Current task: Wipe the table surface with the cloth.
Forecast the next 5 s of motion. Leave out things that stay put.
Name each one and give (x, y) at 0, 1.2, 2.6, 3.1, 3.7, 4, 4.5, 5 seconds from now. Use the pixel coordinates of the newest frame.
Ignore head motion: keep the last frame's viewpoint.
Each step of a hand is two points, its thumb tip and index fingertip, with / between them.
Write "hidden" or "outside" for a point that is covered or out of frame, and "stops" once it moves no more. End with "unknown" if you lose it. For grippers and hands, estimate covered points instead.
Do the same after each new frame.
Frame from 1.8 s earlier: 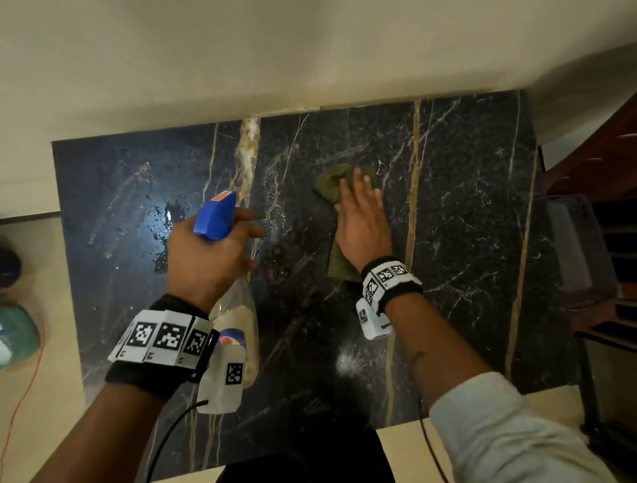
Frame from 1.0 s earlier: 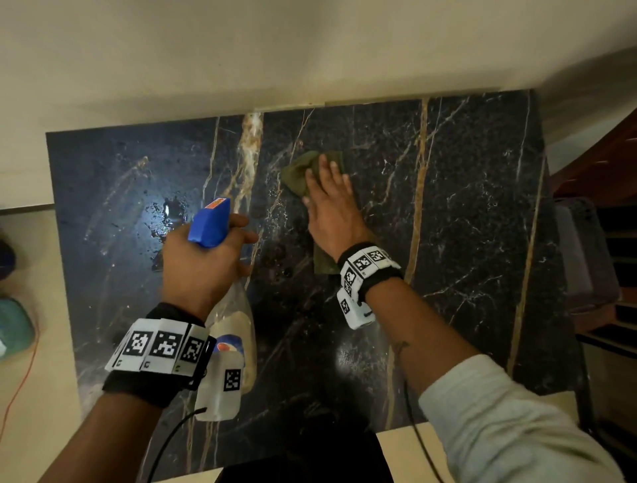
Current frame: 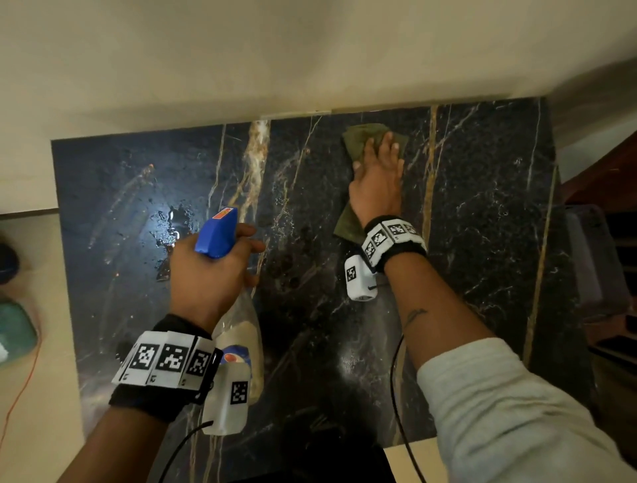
clear spray bottle with blue nozzle: (235, 312) (213, 315) (127, 340) (124, 348) (115, 359) (125, 363) (121, 367) (114, 378)
olive green cloth: (362, 164) (286, 150) (288, 167) (280, 191) (262, 228) (256, 242) (283, 235) (278, 245)
left hand: (246, 238)/(252, 230) (222, 239)/(222, 227) (133, 260)/(127, 249) (129, 263)/(127, 256) (122, 273)/(131, 263) (140, 276)/(145, 271) (139, 282)/(144, 277) (134, 292)/(140, 285)
right hand: (359, 163)/(370, 137) (285, 156)/(286, 121) (290, 171)/(295, 137) (281, 195)/(291, 161) (274, 239)/(267, 200) (267, 254)/(259, 217) (289, 246)/(292, 208) (278, 257)/(288, 221)

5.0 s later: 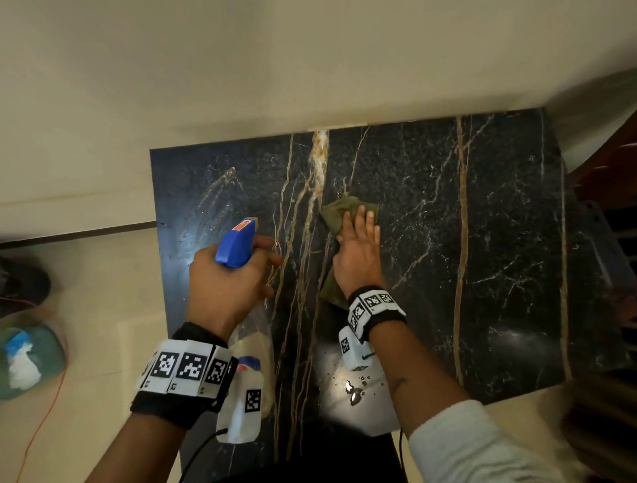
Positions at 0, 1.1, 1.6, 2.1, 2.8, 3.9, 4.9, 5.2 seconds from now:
clear spray bottle with blue nozzle: (251, 322) (248, 359) (249, 369) (244, 382) (269, 457) outside outside outside
olive green cloth: (342, 232) (331, 284) (336, 294) (342, 306) (342, 339) (380, 369) (378, 413) (410, 412)
left hand: (262, 251)/(270, 243) (267, 288)/(270, 281) (268, 297)/(271, 289) (264, 306)/(268, 298) (289, 368)/(298, 366) (312, 414)/(322, 413) (338, 442)/(353, 447) (338, 441)/(350, 441)
right hand: (343, 243)/(350, 211) (340, 304)/(336, 260) (347, 316)/(339, 273) (350, 326)/(346, 286) (357, 358)/(344, 318) (390, 392)/(384, 348) (397, 448)/(381, 400) (416, 442)/(418, 392)

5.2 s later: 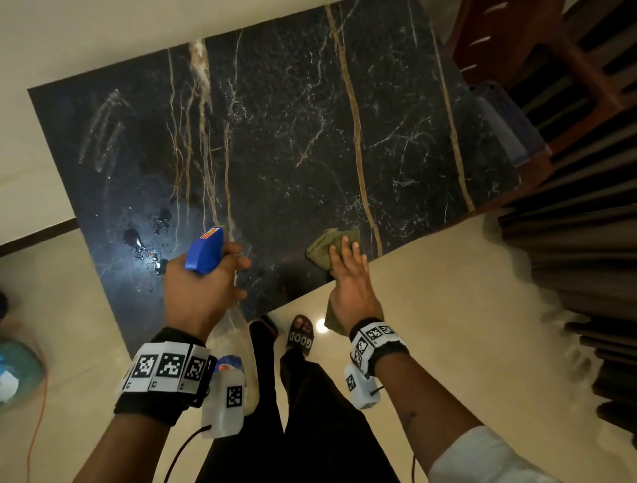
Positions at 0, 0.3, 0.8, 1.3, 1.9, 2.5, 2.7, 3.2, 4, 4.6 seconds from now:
clear spray bottle with blue nozzle: (227, 324) (234, 318) (221, 315) (186, 336) (133, 375) (99, 353) (92, 342) (78, 330) (62, 303) (63, 280)
olive green cloth: (331, 262) (319, 269) (318, 267) (289, 278) (276, 279) (231, 286) (239, 275) (250, 260) (234, 254) (226, 238)
left hand: (231, 253)/(238, 247) (239, 247)/(247, 242) (223, 244)/(232, 238) (186, 263)/(191, 254) (138, 297)/(136, 289) (104, 273)/(111, 265) (98, 260)/(108, 254) (88, 256)/(98, 251) (69, 230)/(73, 220) (69, 209)/(72, 199)
right hand: (343, 286)/(333, 242) (346, 292)/(316, 260) (339, 294)/(318, 253) (304, 305)/(288, 264) (287, 301)/(280, 259) (244, 308)/(233, 263) (254, 297)/(239, 255) (259, 284)/(251, 240) (251, 276)/(234, 232) (235, 258)/(228, 216)

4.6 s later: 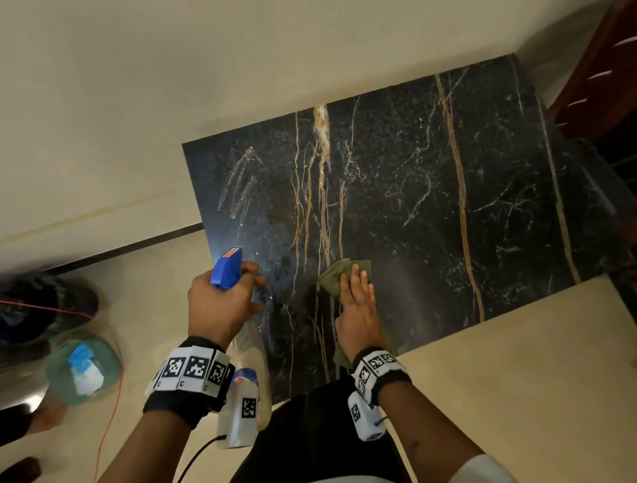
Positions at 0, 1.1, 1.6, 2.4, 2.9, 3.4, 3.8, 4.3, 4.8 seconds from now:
clear spray bottle with blue nozzle: (245, 337) (233, 291) (229, 280) (225, 269) (231, 261) (227, 250) (227, 247) (224, 237) (226, 231)
olive green cloth: (340, 291) (301, 269) (292, 254) (304, 223) (303, 209) (298, 194) (304, 179) (303, 166) (289, 160)
left hand: (248, 272)/(255, 265) (239, 233)/(239, 219) (232, 224)/(238, 213) (228, 216)/(233, 206) (233, 210)/(237, 201) (231, 203)/(234, 190) (229, 199)/(234, 189) (224, 190)/(228, 177) (228, 187)/(228, 171)
right hand: (347, 310)/(345, 270) (316, 289)/(297, 252) (306, 271)/(289, 235) (308, 237)/(305, 202) (300, 214)/(302, 191) (296, 197)/(300, 175) (305, 181)/(310, 158) (307, 174)/(307, 144) (295, 167)/(293, 137)

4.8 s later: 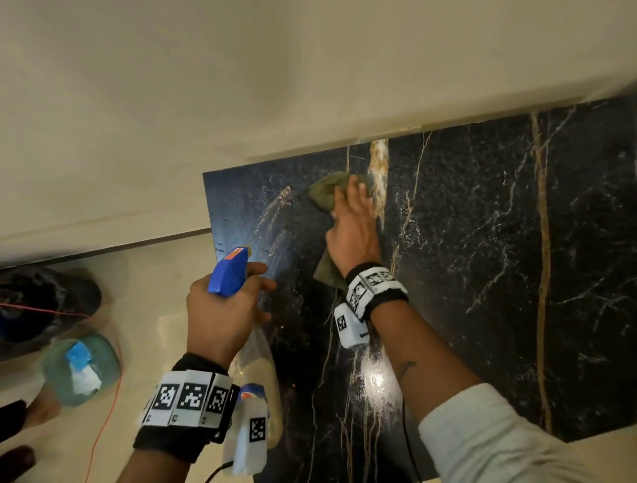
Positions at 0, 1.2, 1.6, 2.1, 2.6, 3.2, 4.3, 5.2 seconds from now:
clear spray bottle with blue nozzle: (252, 349) (254, 347) (251, 363) (201, 404) (156, 424) (160, 412) (164, 408) (159, 360)
olive green cloth: (333, 211) (325, 180) (308, 180) (283, 195) (286, 231) (267, 247) (253, 243) (210, 197)
left hand: (258, 272)/(263, 262) (250, 284)/(258, 269) (246, 297)/(256, 283) (201, 331)/(204, 320) (166, 342)/(168, 331) (170, 328)/(175, 327) (177, 320)/(172, 321) (165, 288)/(158, 285)
right hand: (339, 221)/(342, 182) (322, 188)/(336, 153) (312, 190)/(317, 154) (288, 204)/(288, 167) (292, 240)/(297, 200) (268, 262)/(272, 219) (266, 253)/(255, 212) (215, 206)/(208, 169)

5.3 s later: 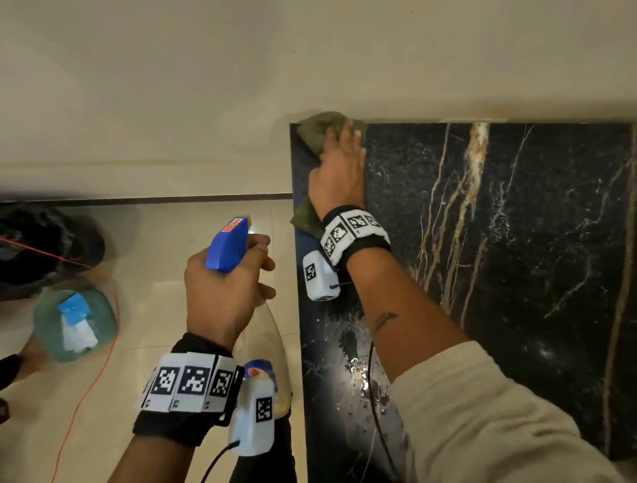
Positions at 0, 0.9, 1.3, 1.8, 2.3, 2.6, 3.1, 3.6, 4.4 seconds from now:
clear spray bottle with blue nozzle: (255, 325) (237, 393) (243, 450) (256, 452) (256, 469) outside (237, 482) outside outside
olive green cloth: (321, 153) (343, 248) (355, 266) (355, 288) (363, 308) (335, 324) (338, 336) (331, 353) (357, 370)
left hand: (260, 242)/(265, 236) (244, 298)/(254, 296) (258, 338)/(270, 337) (273, 352)/(288, 351) (275, 367)/(289, 365) (271, 375)/(288, 377) (258, 377)/(274, 377) (270, 390)/(284, 398) (326, 425)/(337, 436)
right hand: (327, 165)/(334, 123) (348, 267)/(359, 218) (362, 284)/(370, 235) (359, 306)/(372, 258) (371, 329)/(378, 279) (341, 348)/(344, 294) (346, 360)/(351, 306) (342, 382)/(342, 325) (372, 391)/(369, 343)

